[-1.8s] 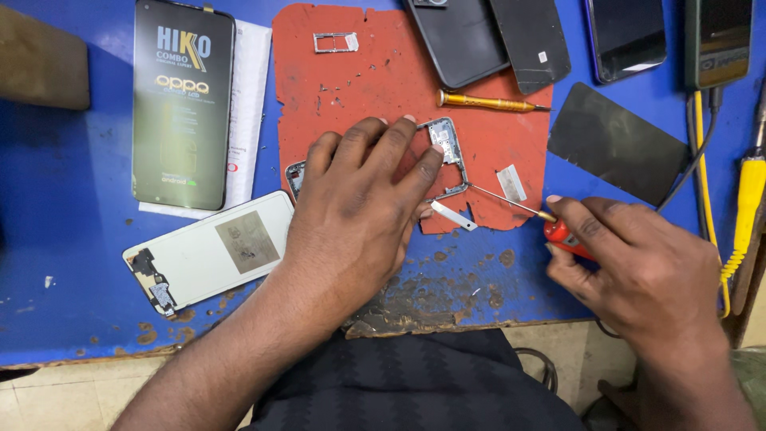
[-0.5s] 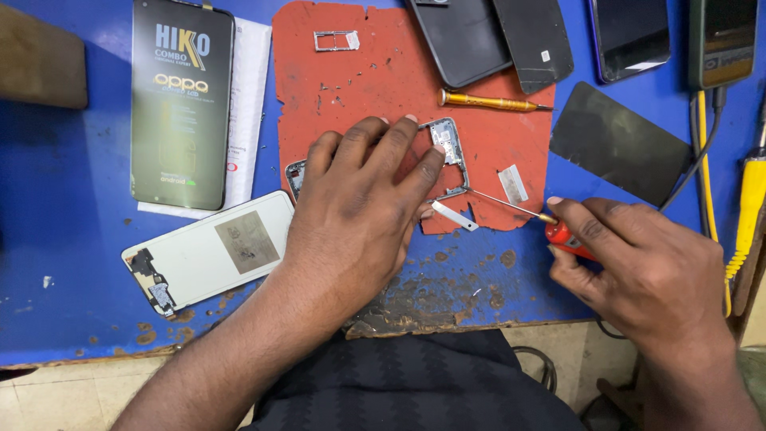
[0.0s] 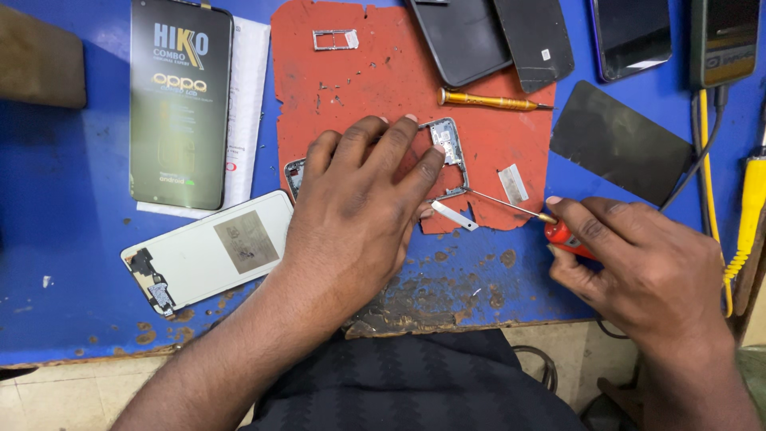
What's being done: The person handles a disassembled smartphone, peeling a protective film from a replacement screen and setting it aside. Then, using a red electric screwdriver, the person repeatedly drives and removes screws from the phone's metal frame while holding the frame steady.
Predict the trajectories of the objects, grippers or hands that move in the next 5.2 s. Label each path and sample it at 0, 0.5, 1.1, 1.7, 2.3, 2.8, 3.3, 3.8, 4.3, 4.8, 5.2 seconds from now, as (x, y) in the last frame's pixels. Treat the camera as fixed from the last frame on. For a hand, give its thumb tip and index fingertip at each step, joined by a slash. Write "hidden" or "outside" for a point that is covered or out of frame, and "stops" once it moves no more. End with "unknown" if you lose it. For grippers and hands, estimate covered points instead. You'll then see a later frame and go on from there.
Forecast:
red electric screwdriver: (569, 239) (569, 240) (563, 221) (562, 222) (548, 239) (453, 348) (570, 252) (566, 198) (569, 197) (566, 199) (565, 203)
metal phone frame: (421, 162) (419, 161) (431, 169) (432, 169) (370, 174) (370, 174) (370, 174) (366, 165) (373, 165) stops
left hand: (418, 207)/(432, 154) (417, 207)/(431, 152) (417, 211)/(433, 139) (406, 203)/(433, 139) (424, 236)/(446, 181) (319, 330)/(301, 318) (186, 312)/(197, 286) (336, 211)/(327, 135) (342, 215)/(334, 137) stops
right hand: (550, 251)/(556, 204) (550, 254)/(552, 199) (565, 228)/(547, 191) (566, 228)/(547, 191) (535, 267)/(530, 203) (451, 382)/(432, 318) (539, 270)/(555, 223) (570, 209)/(562, 169) (572, 213)/(561, 167) (571, 203)/(556, 170) (564, 211)/(555, 172)

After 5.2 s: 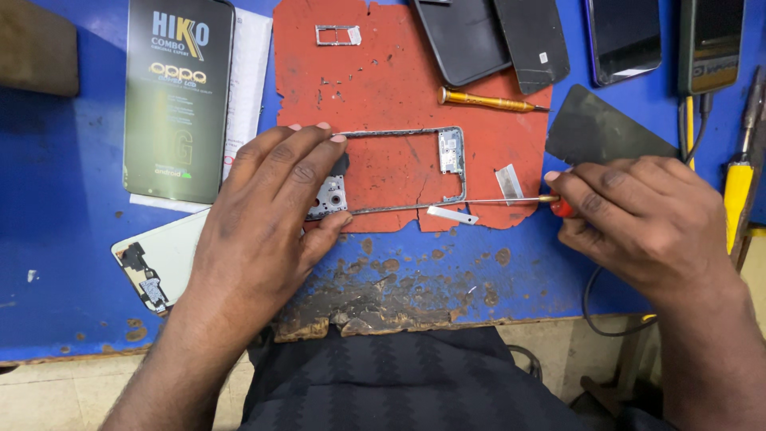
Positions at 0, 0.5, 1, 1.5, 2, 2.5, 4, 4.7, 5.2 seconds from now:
red electric screwdriver: (564, 208) (560, 209) (546, 216) (530, 221) (530, 225) (541, 186) (538, 201) (518, 199) (507, 199)
right hand: (563, 216)/(555, 178) (564, 214)/(552, 179) (549, 223)/(540, 185) (537, 228)/(526, 190) (534, 232)/(523, 193) (535, 191)/(543, 154) (523, 209)/(537, 161) (504, 208)/(517, 158) (496, 207)/(510, 157)

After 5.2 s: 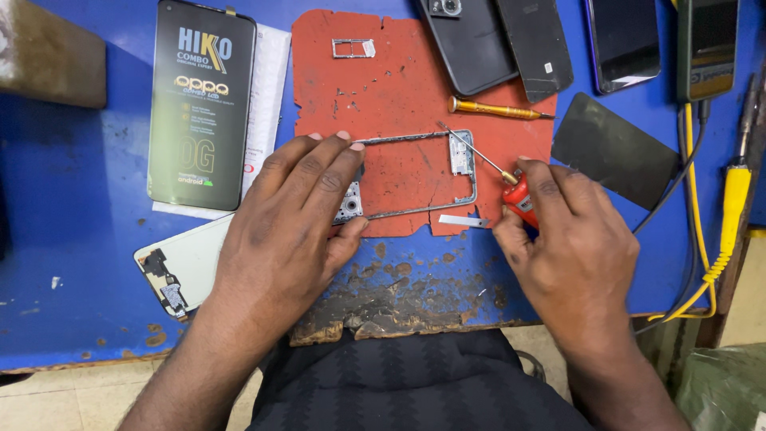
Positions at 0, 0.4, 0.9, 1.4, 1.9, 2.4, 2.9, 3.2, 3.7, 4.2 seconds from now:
red electric screwdriver: (521, 201) (511, 202) (520, 200) (515, 200) (512, 199) (504, 204) (489, 207) (486, 207) (568, 188) (443, 185)
metal phone frame: (393, 176) (393, 177) (404, 178) (405, 177) (404, 177) (401, 182) (403, 180) (403, 179) (399, 184) (382, 191)
long narrow silver blade: (463, 221) (463, 221) (463, 221) (463, 221) (463, 221) (463, 221) (457, 210) (461, 205) (442, 228) (442, 228)
left hand: (362, 225)/(358, 148) (361, 226)/(356, 148) (382, 237)/(368, 158) (385, 238)/(364, 155) (384, 239)/(364, 153) (381, 245)/(362, 154) (382, 243)/(364, 153) (384, 242)/(365, 152) (371, 233)/(361, 141) (353, 240)/(302, 135)
right hand: (510, 209)/(524, 160) (502, 209)/(516, 161) (510, 207)/(528, 157) (503, 207)/(518, 157) (500, 207)/(516, 157) (493, 212)/(505, 161) (485, 215)/(494, 167) (483, 217)/(492, 165) (541, 195)/(561, 143) (449, 196)/(436, 154)

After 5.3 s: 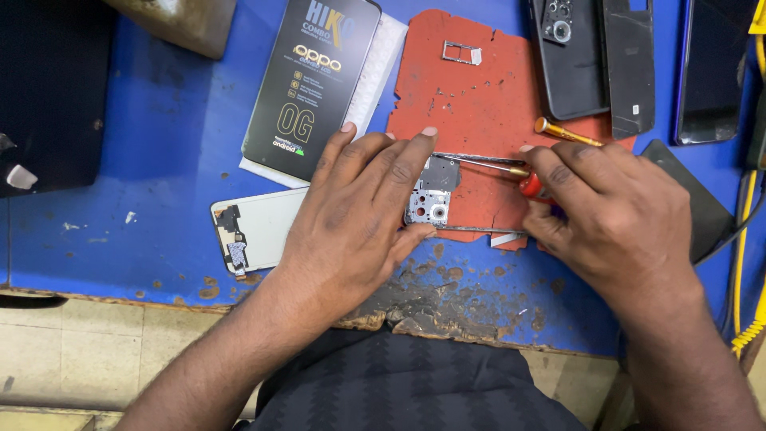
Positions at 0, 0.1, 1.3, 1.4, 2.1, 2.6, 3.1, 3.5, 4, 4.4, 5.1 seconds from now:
red electric screwdriver: (535, 187) (534, 187) (554, 193) (537, 198) (524, 198) (525, 200) (605, 240) (542, 265) (517, 259) (514, 257) (508, 259)
metal phone frame: (476, 193) (475, 193) (475, 194) (476, 194) (476, 193) (478, 194) (482, 186) (508, 184) (507, 171) stops
left hand: (431, 236)/(423, 131) (431, 236)/(423, 131) (430, 238)/(425, 138) (431, 237)/(425, 134) (432, 238)/(427, 132) (431, 238)/(424, 132) (437, 241)/(428, 149) (440, 244)/(447, 155) (459, 252)/(468, 182) (461, 253)/(470, 191) (462, 253)/(465, 195)
right hand: (543, 190)/(530, 150) (543, 192)/(531, 151) (549, 198)/(550, 155) (536, 206)/(539, 163) (527, 206)/(520, 161) (518, 209)/(520, 167) (572, 243)/(600, 191) (521, 270)/(545, 228) (500, 267)/(524, 222) (497, 267)/(524, 221) (497, 266)/(516, 223)

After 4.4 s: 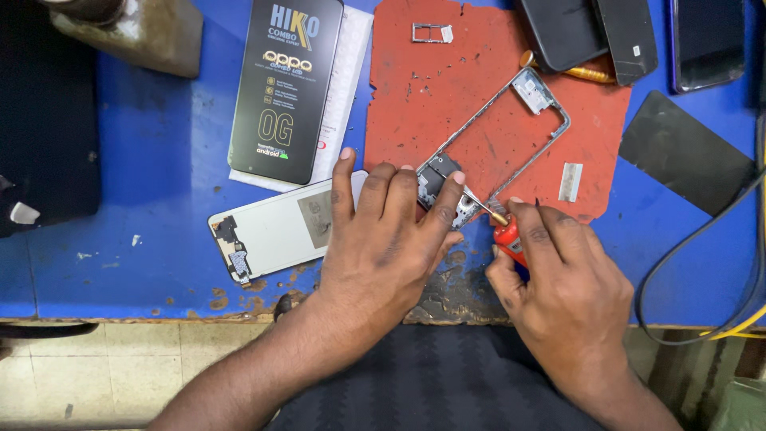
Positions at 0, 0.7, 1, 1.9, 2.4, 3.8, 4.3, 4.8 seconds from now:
red electric screwdriver: (511, 239) (505, 242) (503, 245) (496, 247) (498, 246) (486, 237) (486, 238) (492, 244)
left hand: (454, 241)/(455, 177) (455, 241)/(451, 181) (456, 241)/(452, 181) (445, 235)/(441, 140) (428, 218)/(424, 122) stops
right hand: (495, 251)/(518, 202) (495, 251)/(510, 204) (493, 253)/(508, 207) (492, 257)/(501, 207) (493, 255)/(500, 206) (479, 248)/(491, 200) (479, 249)/(491, 200) (485, 254)/(495, 207)

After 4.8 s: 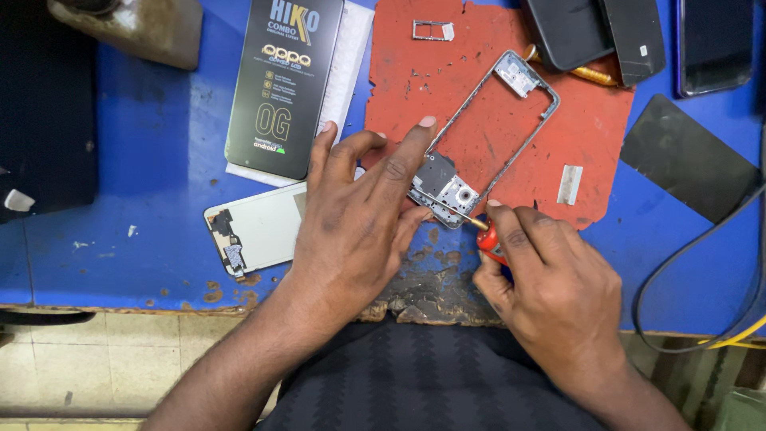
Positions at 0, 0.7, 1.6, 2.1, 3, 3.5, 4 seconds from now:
red electric screwdriver: (492, 244) (491, 247) (498, 252) (501, 250) (504, 254) stops
right hand: (485, 254)/(496, 207) (490, 259)/(497, 212) (497, 266)/(499, 216) (497, 259)/(502, 212) (503, 270)/(503, 219) (503, 272)/(506, 217) (504, 274)/(507, 223)

